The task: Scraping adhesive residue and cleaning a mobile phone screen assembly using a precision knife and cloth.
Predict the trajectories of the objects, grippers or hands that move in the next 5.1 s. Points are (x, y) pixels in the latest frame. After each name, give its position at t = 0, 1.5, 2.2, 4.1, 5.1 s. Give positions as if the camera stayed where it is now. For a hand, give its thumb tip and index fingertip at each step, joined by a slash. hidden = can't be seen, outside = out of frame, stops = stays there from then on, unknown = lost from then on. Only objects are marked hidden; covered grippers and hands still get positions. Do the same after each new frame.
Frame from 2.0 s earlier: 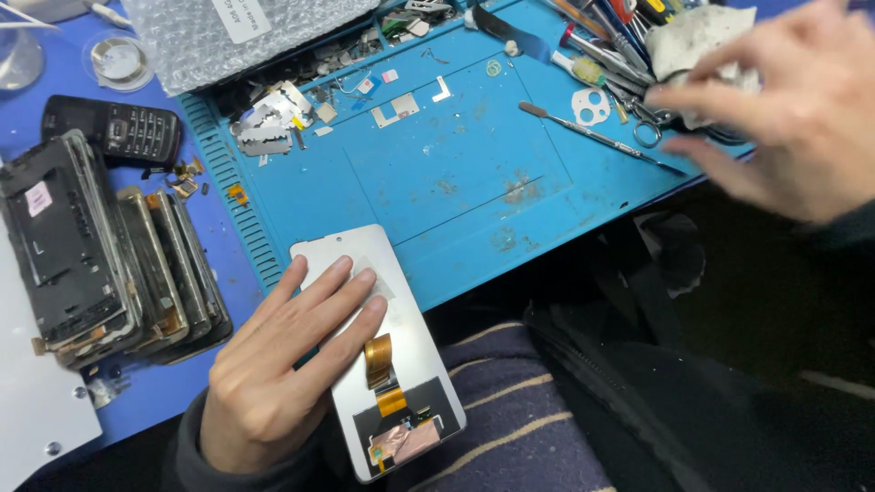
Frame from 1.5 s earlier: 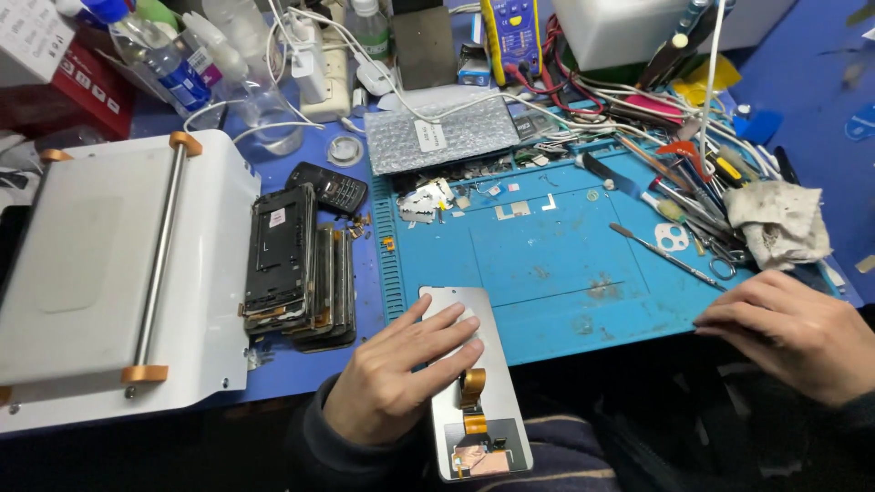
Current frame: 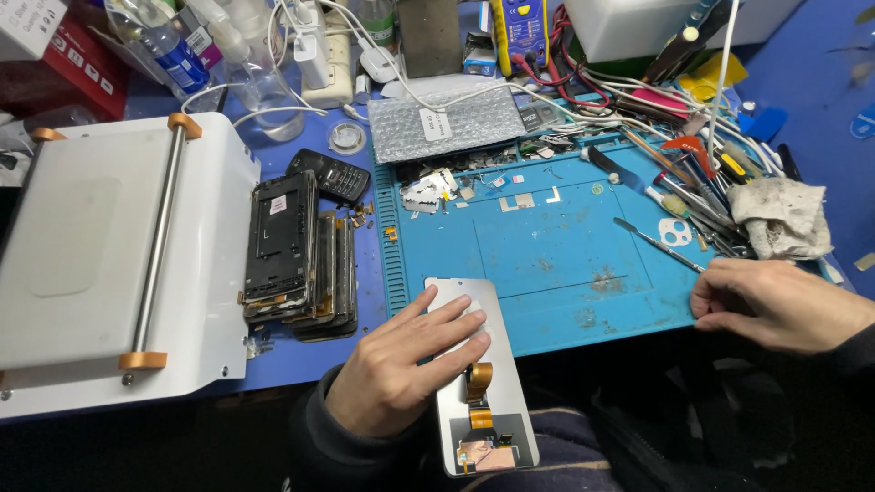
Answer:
phone screen assembly with orange flex cable: (479, 374) (483, 376) (484, 376) (488, 370) (555, 308)
left hand: (451, 361)/(484, 334) (455, 362)/(488, 335) (454, 365)/(488, 336) (473, 361)/(499, 334) (460, 325)/(481, 277)

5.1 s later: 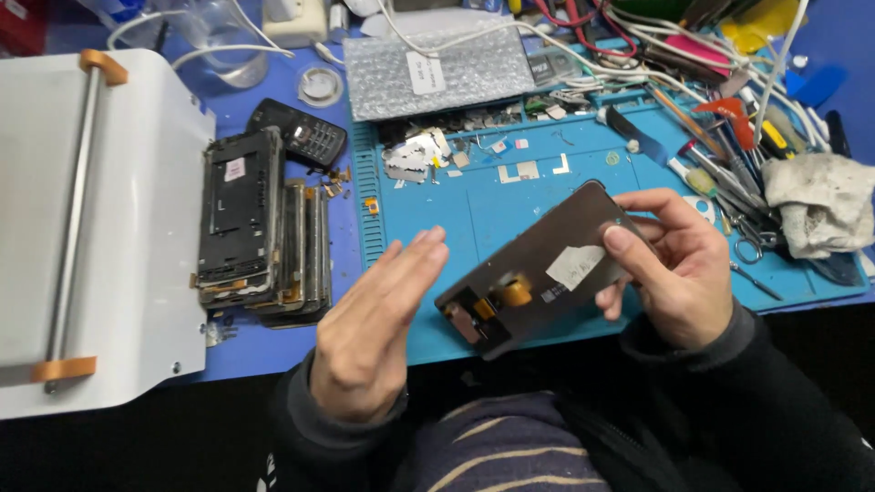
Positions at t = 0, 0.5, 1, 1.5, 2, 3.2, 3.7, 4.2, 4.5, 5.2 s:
phone screen assembly with orange flex cable: (536, 271) (543, 254) (536, 259) (535, 269) (533, 277) (526, 283) stops
metal precision knife: (731, 267) (731, 267) (731, 267) (731, 267) (757, 225) (690, 237) (690, 252) (676, 235) (678, 237) (681, 241)
left hand: (421, 304)/(449, 251) (522, 319)/(494, 217) (520, 315)/(491, 222) (509, 324)/(482, 228) (523, 335)/(520, 258) (592, 294)/(606, 254) stops
right hand: (612, 237)/(603, 210) (623, 239)/(621, 206) (614, 238)/(606, 199) (760, 235)/(760, 222) (758, 278)/(775, 252) (652, 268)/(690, 261) (651, 281)/(677, 272) (640, 269)/(672, 261) (642, 270)/(677, 262) (648, 271)/(683, 267)

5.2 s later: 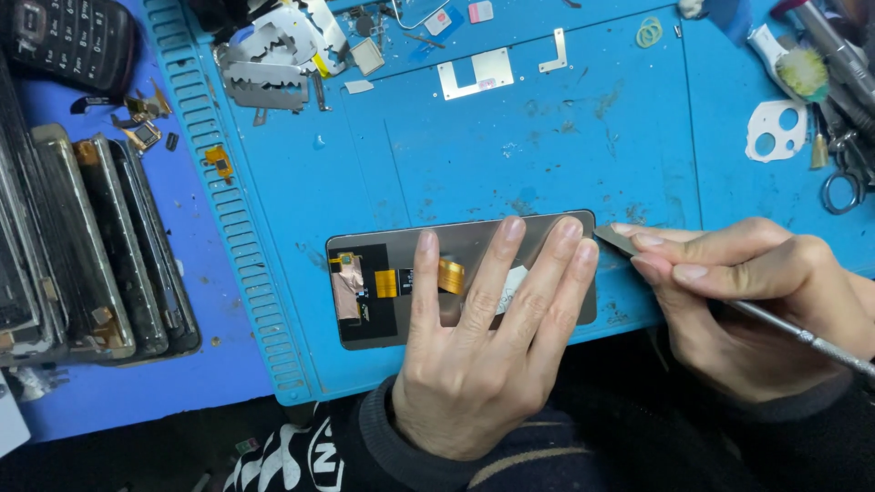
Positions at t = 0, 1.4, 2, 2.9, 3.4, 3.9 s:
metal precision knife: (752, 309) (753, 307) (765, 309) (767, 319) (769, 316) (753, 323)
right hand: (647, 250)/(705, 259) (642, 249)/(692, 251) (646, 248)/(701, 261) (640, 254)/(693, 262) (642, 247)/(696, 262) (633, 245)/(686, 264)

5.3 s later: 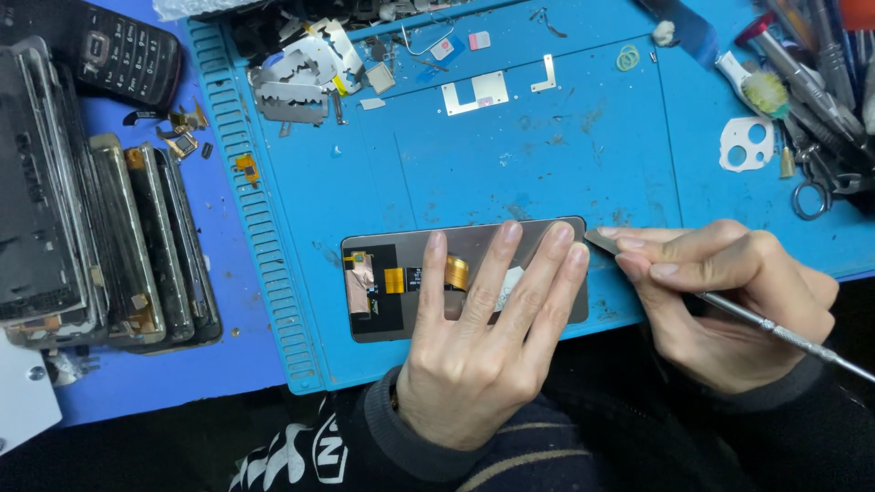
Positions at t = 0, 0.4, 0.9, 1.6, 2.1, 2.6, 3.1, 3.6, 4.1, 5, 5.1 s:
metal precision knife: (734, 307) (735, 303) (750, 299) (747, 298) (734, 314) (742, 299) (740, 299) (717, 330) (734, 306) (727, 307) (720, 306)
right hand: (621, 249)/(670, 261) (630, 246)/(680, 259) (637, 248)/(687, 264) (635, 243)/(684, 256) (621, 249)/(671, 268) (630, 247)/(676, 254) (634, 244)/(693, 251) (610, 254)/(663, 265) (628, 252)/(676, 259) (619, 244)/(671, 261) (615, 246)/(665, 258)

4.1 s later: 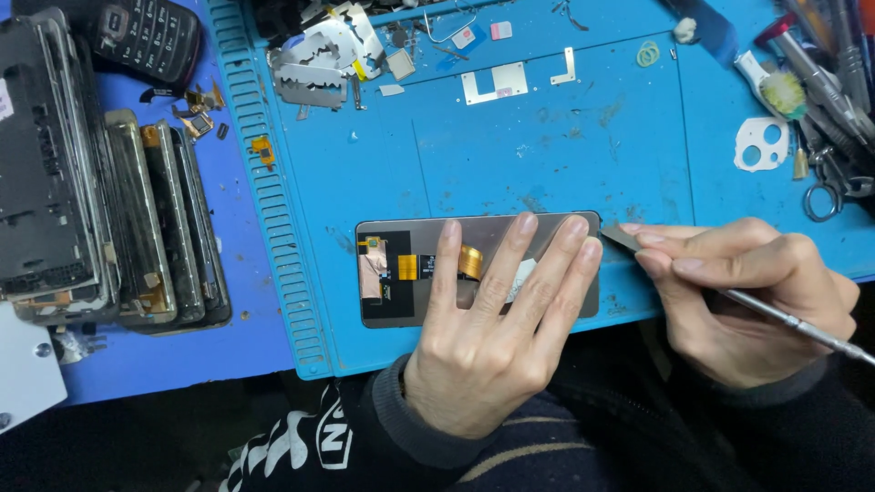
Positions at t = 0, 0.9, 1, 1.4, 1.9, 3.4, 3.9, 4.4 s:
metal precision knife: (749, 302) (743, 303) (736, 301) (745, 306) (739, 307) (718, 313) (721, 312) (724, 306)
left hand: (569, 291)/(592, 239) (566, 292)/(588, 238) (566, 293)/(587, 237) (567, 293)/(590, 239) (564, 303)/(589, 247) (556, 308)/(583, 265) stops
right hand: (643, 246)/(693, 254) (635, 237)/(689, 255) (631, 239)/(683, 252) (640, 244)/(693, 260) (636, 243)/(688, 265) (635, 255)/(665, 274) (640, 250)/(674, 278) (633, 253)/(667, 270)

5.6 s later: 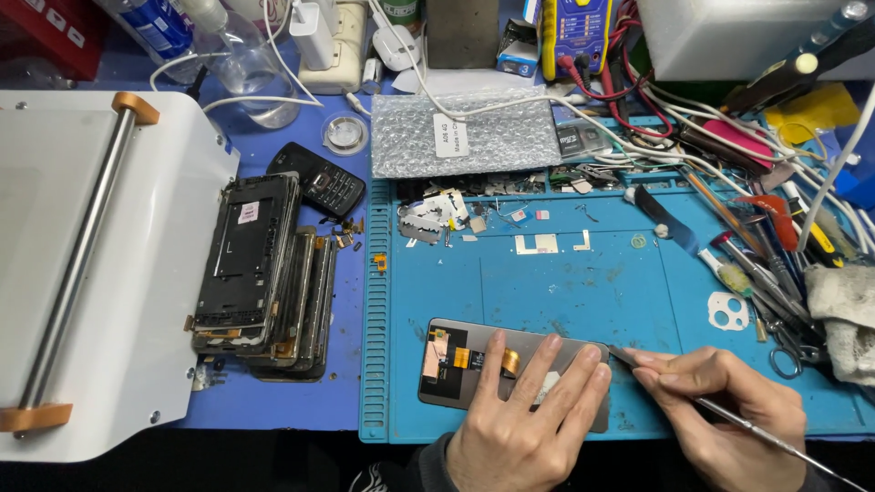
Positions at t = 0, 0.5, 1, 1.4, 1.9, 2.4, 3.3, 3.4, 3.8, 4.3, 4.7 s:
metal precision knife: (718, 409) (713, 414) (727, 380) (726, 386) (702, 359) (725, 364) (702, 348) (702, 343) (734, 344) (704, 340) (700, 337)
left hand: (583, 403)/(598, 369) (586, 408)/(600, 371) (595, 401)/(597, 374) (593, 407)/(598, 378) (593, 404)/(584, 393) (587, 398)/(579, 385) (592, 401)/(579, 390) stops
right hand: (644, 374)/(665, 383) (635, 371)/(664, 381) (666, 359)/(694, 357) (655, 363)/(690, 370) (640, 348)/(668, 343) (662, 356)/(677, 363) (644, 344)/(673, 347) (644, 342)/(672, 342) (675, 353)/(675, 356) (643, 338)/(671, 339) (640, 341)/(664, 336)

